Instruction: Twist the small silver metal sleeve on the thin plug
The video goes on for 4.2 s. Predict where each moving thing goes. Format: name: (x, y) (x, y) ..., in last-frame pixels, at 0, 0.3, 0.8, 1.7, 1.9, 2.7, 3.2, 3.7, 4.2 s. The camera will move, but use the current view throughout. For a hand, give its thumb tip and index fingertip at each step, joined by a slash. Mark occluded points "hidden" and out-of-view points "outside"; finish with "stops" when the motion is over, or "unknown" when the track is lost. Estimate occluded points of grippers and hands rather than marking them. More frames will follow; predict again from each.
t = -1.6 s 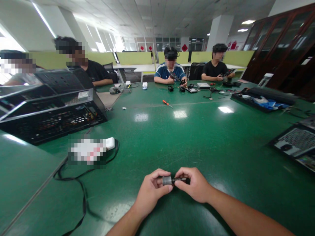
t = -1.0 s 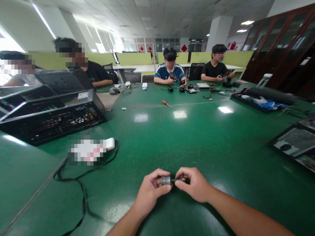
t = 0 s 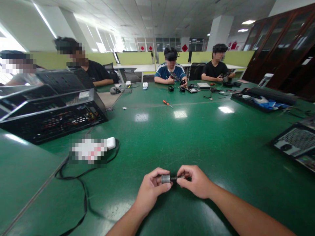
small dark coil spring: (182, 177) (182, 177) (184, 175) (185, 174) (186, 174) (188, 173) (188, 173) (189, 172) (193, 170)
left hand: (173, 187)/(168, 176) (173, 187)/(168, 175) (171, 179)/(173, 175) (168, 177)/(170, 176) stops
right hand: (178, 182)/(178, 181) (178, 181)/(178, 180) (180, 181)/(177, 178) (181, 179)/(179, 176) (181, 179)/(180, 177) (182, 178)/(183, 177) (183, 178)/(184, 176) (185, 177)/(186, 175) (192, 173)/(193, 171)

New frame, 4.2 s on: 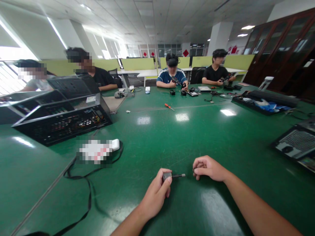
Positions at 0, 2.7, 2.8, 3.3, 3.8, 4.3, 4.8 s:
silver cylindrical plug with thin shaft: (171, 176) (166, 207) (177, 183) (176, 175) stops
small dark coil spring: (194, 170) (174, 207) (184, 182) (184, 174) stops
left hand: (170, 177)/(172, 176) (165, 217)/(164, 197) (178, 191)/(177, 180) (176, 179)/(177, 172) (176, 178)/(176, 172) stops
right hand: (193, 173)/(194, 172) (189, 170)/(177, 167) (197, 165)/(186, 160) (181, 181)/(180, 176) (180, 176)/(180, 177) stops

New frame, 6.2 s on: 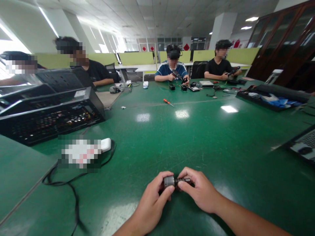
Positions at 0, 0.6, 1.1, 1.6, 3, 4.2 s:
silver cylindrical plug with thin shaft: (173, 182) (172, 181) (172, 180) (172, 181) (171, 179) (167, 178)
left hand: (173, 186)/(174, 178) (172, 184)/(173, 176) (172, 185)/(173, 177) (172, 185)/(173, 177) (170, 182)/(171, 176) (166, 180)/(168, 174)
right hand: (180, 184)/(179, 184) (179, 182)/(179, 183) (179, 183)/(179, 184) (180, 183)/(180, 184) (182, 181)/(183, 182) (183, 178)/(185, 180)

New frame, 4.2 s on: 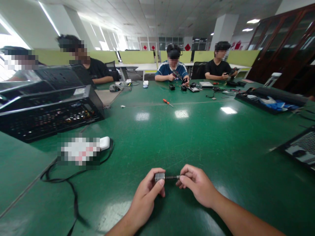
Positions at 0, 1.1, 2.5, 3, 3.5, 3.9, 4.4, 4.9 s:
silver cylindrical plug with thin shaft: (164, 177) (164, 177) hidden hidden (144, 214) (168, 184) stops
small dark coil spring: (184, 178) (185, 176) hidden hidden (154, 214) (176, 184) stops

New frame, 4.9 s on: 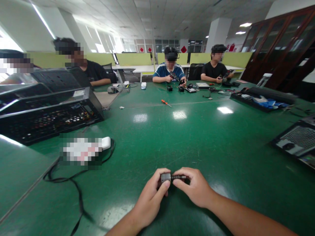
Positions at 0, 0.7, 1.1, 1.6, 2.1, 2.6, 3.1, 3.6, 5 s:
small dark coil spring: (179, 177) (178, 177) (178, 176) (180, 176) (181, 176) (182, 176) (182, 176) (183, 175) (186, 173)
right hand: (174, 182)/(172, 181) (175, 182)/(173, 181) (175, 181)/(173, 182) (175, 182)/(173, 182) (176, 181)/(175, 182) (178, 180)/(176, 181) (178, 180)/(176, 181) (178, 179)/(176, 180) (180, 176)/(178, 178)

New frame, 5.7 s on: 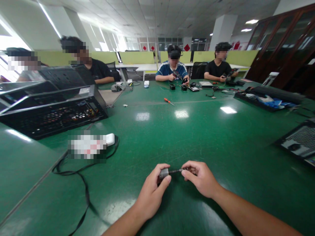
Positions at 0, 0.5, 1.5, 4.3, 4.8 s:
silver cylindrical plug with thin shaft: (168, 172) (168, 173) (168, 173) (142, 194) (174, 175)
small dark coil spring: (188, 169) (187, 169) (187, 169) (149, 191) (180, 174)
left hand: (169, 177)/(170, 168) (169, 176)/(170, 169) (169, 177)/(169, 169) (141, 197)/(142, 187) (174, 180)/(176, 172)
right hand: (182, 173)/(181, 174) (182, 172)/(181, 173) (184, 171)/(183, 172) (164, 168)/(157, 179) (181, 183)/(178, 171)

